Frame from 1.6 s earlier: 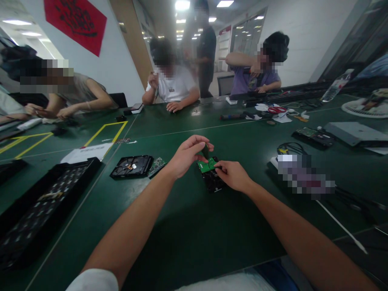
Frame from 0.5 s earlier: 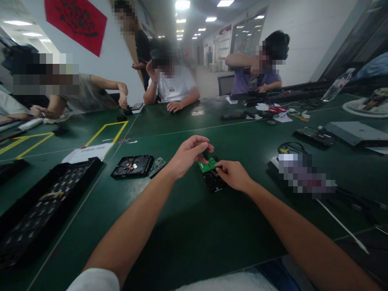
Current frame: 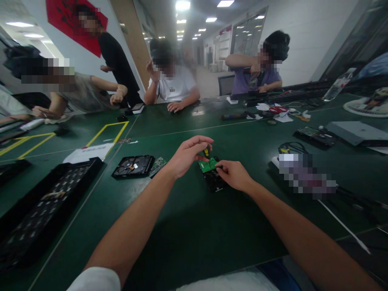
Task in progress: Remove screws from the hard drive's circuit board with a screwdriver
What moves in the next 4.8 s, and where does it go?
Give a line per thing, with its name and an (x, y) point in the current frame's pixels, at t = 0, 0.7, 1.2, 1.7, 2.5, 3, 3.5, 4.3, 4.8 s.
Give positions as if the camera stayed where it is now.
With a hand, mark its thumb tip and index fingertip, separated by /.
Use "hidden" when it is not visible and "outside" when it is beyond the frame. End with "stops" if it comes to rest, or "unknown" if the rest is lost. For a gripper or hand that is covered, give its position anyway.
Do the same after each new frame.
right hand: (218, 169)/(215, 168) (218, 169)/(215, 168) (218, 169)/(215, 168) (218, 169)/(215, 168) (217, 169)/(215, 168) (217, 169)/(215, 167) (218, 169)/(215, 167) (217, 169)/(214, 167) (216, 177)/(215, 167)

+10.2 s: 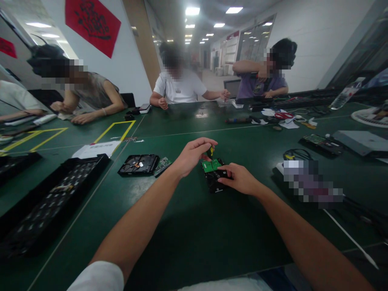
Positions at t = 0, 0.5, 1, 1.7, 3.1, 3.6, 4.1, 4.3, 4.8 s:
left hand: (214, 144)/(218, 144) (215, 144)/(217, 146) (215, 144)/(216, 144) (212, 142)/(215, 144) (214, 144)/(215, 143) (212, 141)/(211, 139) (213, 145)/(214, 140) stops

